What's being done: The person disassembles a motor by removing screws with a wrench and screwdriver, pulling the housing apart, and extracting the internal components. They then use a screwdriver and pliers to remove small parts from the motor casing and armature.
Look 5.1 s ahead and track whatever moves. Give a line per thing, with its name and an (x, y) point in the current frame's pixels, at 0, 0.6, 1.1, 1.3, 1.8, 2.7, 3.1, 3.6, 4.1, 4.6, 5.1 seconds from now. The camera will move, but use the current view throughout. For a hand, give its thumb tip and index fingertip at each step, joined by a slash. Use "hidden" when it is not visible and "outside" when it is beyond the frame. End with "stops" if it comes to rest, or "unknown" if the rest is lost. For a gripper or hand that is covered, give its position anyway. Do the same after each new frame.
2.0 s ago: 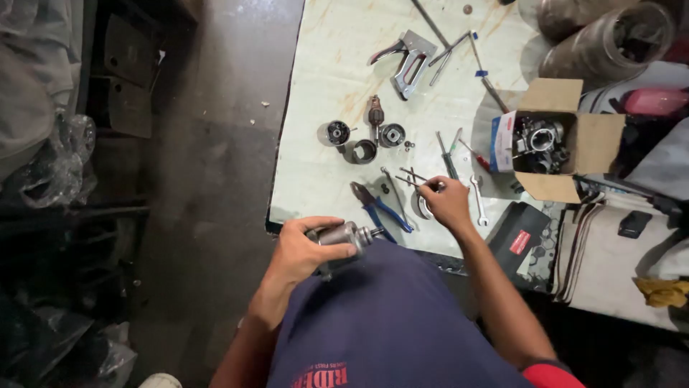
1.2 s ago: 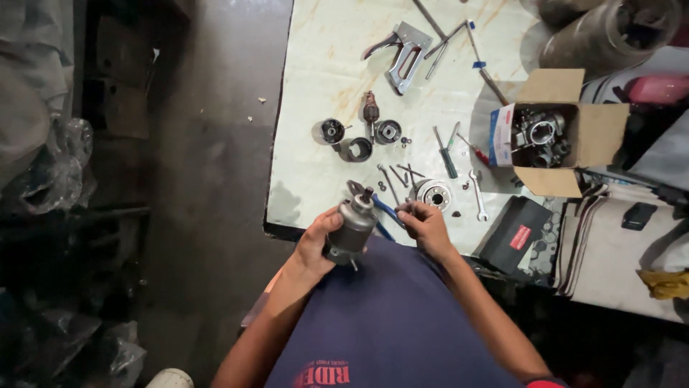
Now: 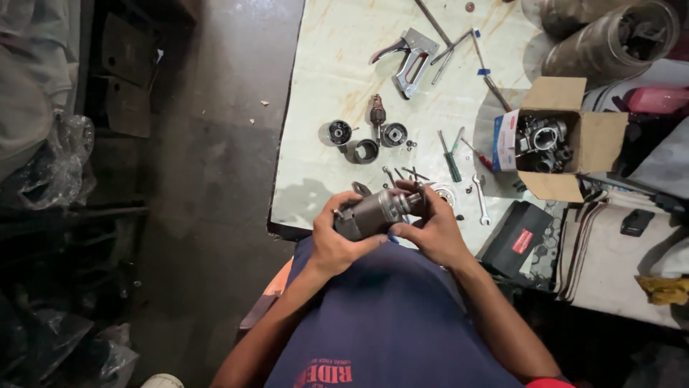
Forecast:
gray cylindrical starter motor: (371, 216) (376, 220) (378, 224) (378, 225) (370, 220) (375, 224) (373, 228) (362, 239) (325, 224) (311, 218) (303, 222)
long silver ring wrench: (423, 207) (451, 250) (447, 257) (456, 273) (434, 260) (434, 262) (446, 262) (451, 292) (390, 280) (361, 273) (363, 296)
left hand: (384, 236)/(360, 195) (389, 242)/(366, 205) (386, 241)/(374, 215) (382, 242)/(378, 220) (384, 240)/(363, 200) (388, 245)/(365, 206) (383, 250)/(365, 213) (366, 256)/(359, 234) (333, 245)/(315, 207) (319, 244)/(305, 200) (305, 247)/(297, 206)
right hand: (392, 230)/(400, 185) (433, 239)/(429, 212) (425, 248)/(423, 223) (427, 250)/(423, 229) (416, 241)/(412, 214) (423, 250)/(421, 220) (428, 251)/(426, 221) (417, 260)/(410, 242) (372, 255)/(367, 223) (355, 250)/(356, 225) (347, 258)/(352, 236)

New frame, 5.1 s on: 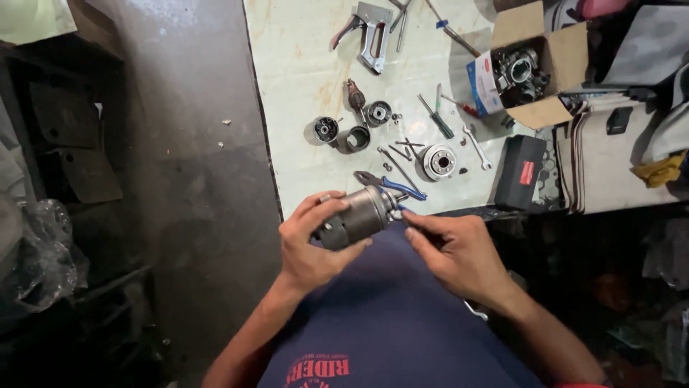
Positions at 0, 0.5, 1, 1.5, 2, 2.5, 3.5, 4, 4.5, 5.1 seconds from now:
long silver ring wrench: (439, 265) (455, 260) (425, 260) (453, 251) (419, 256) (446, 258) (450, 261) (461, 241) (424, 241) (455, 255)
left hand: (365, 240)/(345, 204) (364, 236)/(362, 213) (364, 232)/(342, 194) (363, 233)/(353, 202) (364, 230)/(342, 191) (360, 234)/(344, 197) (366, 236)/(352, 200) (359, 241)/(368, 219) (362, 234)/(344, 196) (368, 238)/(355, 204)
right hand: (410, 236)/(404, 213) (411, 230)/(405, 222) (404, 228)/(398, 201) (408, 221)/(399, 216) (398, 228)/(390, 203) (405, 225)/(394, 215) (411, 229)/(401, 215) (407, 225)/(397, 225) (409, 227)/(400, 202) (410, 224)/(399, 219)

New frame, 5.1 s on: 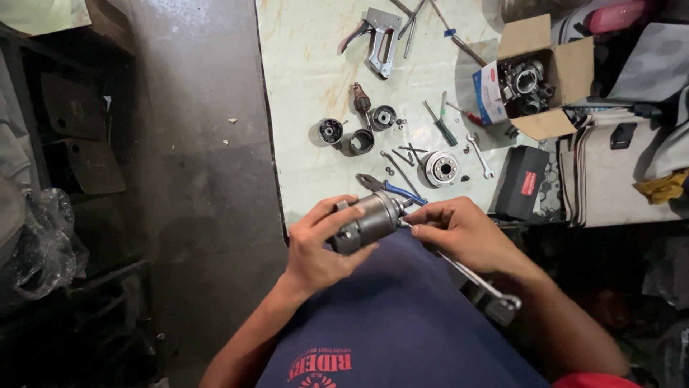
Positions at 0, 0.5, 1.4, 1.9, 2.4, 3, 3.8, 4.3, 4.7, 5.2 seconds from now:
gray cylindrical starter motor: (364, 222) (358, 219) (388, 242) (406, 236) (417, 226) (415, 220) (410, 219) (410, 220) (412, 222) (406, 225)
long silver ring wrench: (459, 265) (433, 256) (471, 229) (480, 222) (487, 205) (484, 198) (477, 202) (471, 203) (452, 210) (462, 206)
left hand: (372, 244)/(360, 209) (370, 239)/(353, 206) (398, 256)/(386, 223) (422, 251)/(401, 221) (435, 240)/(414, 211) (431, 236)/(410, 208) (426, 234)/(404, 203) (426, 236)/(402, 207) (426, 239)/(404, 206) (419, 239)/(398, 213)
right hand: (414, 232)/(404, 226) (408, 228)/(401, 209) (431, 242)/(427, 231) (440, 231)/(438, 223) (452, 217)/(448, 210) (451, 214)/(445, 205) (444, 215)/(441, 204) (441, 217)/(436, 207) (434, 222)/(433, 212) (438, 218)/(436, 216)

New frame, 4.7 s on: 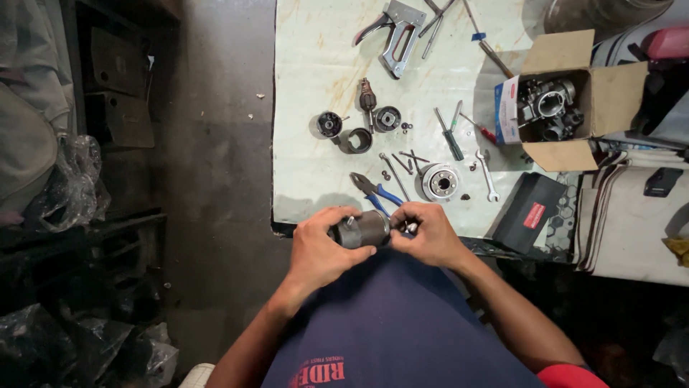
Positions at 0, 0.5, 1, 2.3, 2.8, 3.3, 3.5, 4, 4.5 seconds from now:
gray cylindrical starter motor: (361, 231) (358, 232) (355, 237) (326, 245) (315, 242) (321, 238) (321, 242) (329, 245) (332, 247)
long silver ring wrench: (416, 226) (428, 224) (433, 235) (404, 248) (395, 259) (395, 265) (397, 268) (397, 271) (405, 270)
left hand: (370, 250)/(358, 213) (366, 248)/(354, 218) (361, 253)/(355, 222) (330, 263)/(329, 229) (316, 259)/(321, 226) (325, 258)/(325, 223) (325, 262)/(325, 227) (330, 266)/(329, 230) (332, 267)/(332, 232)
right hand: (394, 235)/(396, 225) (399, 231)/(400, 229) (393, 238)/(392, 228) (367, 252)/(365, 241) (366, 263)/(355, 245) (362, 257)/(358, 242) (365, 265)/(361, 250) (367, 263)/(366, 247) (368, 263)/(368, 250)

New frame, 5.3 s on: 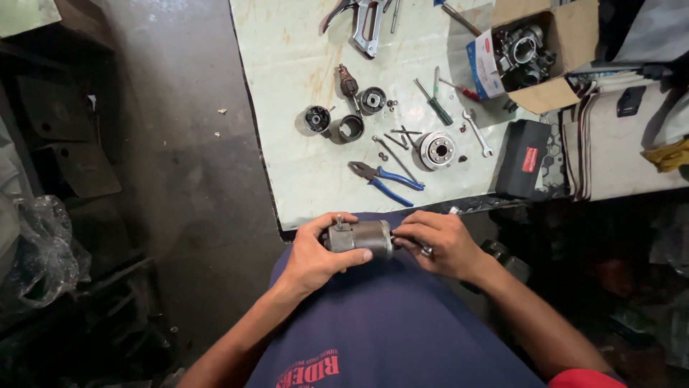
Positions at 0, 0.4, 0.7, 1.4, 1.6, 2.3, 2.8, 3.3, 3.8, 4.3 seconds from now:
gray cylindrical starter motor: (358, 238) (358, 238) (358, 239) (357, 237) (358, 237) (361, 237) (361, 238) (361, 240) (367, 239) (382, 234)
long silver ring wrench: (437, 236) (439, 231) (435, 236) (432, 237) (434, 237) (439, 235) (429, 235) (433, 243) (446, 232) (455, 221)
left hand: (368, 256)/(358, 225) (366, 255)/(357, 225) (367, 256)/(356, 224) (365, 255)/(354, 224) (367, 256)/(355, 223) (370, 257)/(358, 224) (370, 259)/(357, 223) (370, 261)/(357, 225) (377, 258)/(363, 224) (395, 251)/(376, 218)
right hand: (400, 241)/(398, 231) (401, 241)/(396, 230) (401, 246)/(397, 232) (398, 241)/(394, 231) (399, 241)/(394, 230) (402, 241)/(397, 229) (398, 245)/(397, 234) (402, 244)/(398, 232) (407, 239)/(403, 227) (426, 231)/(418, 220)

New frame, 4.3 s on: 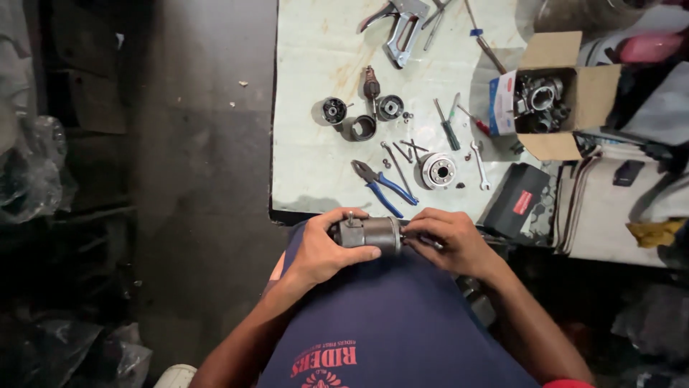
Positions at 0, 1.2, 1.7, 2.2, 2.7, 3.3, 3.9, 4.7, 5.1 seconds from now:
gray cylindrical starter motor: (368, 235) (387, 227) (388, 226) (385, 226) (380, 228) (384, 224) (383, 221) stops
long silver ring wrench: (440, 240) (468, 216) (466, 220) (459, 223) (462, 223) (458, 226) (457, 224) (449, 224) (449, 225)
left hand: (376, 254)/(366, 218) (397, 240)/(383, 208) (398, 243)/(384, 209) (395, 243)/(380, 209) (391, 245)/(377, 214) (394, 245)/(378, 209) (392, 244)/(379, 207) stops
right hand: (411, 243)/(405, 230) (433, 225)/(427, 212) (436, 229)/(427, 217) (427, 227)/(421, 214) (428, 231)/(419, 217) (425, 228)/(419, 214) (425, 226)/(420, 212) (418, 229)/(415, 215) (416, 231)/(412, 215)

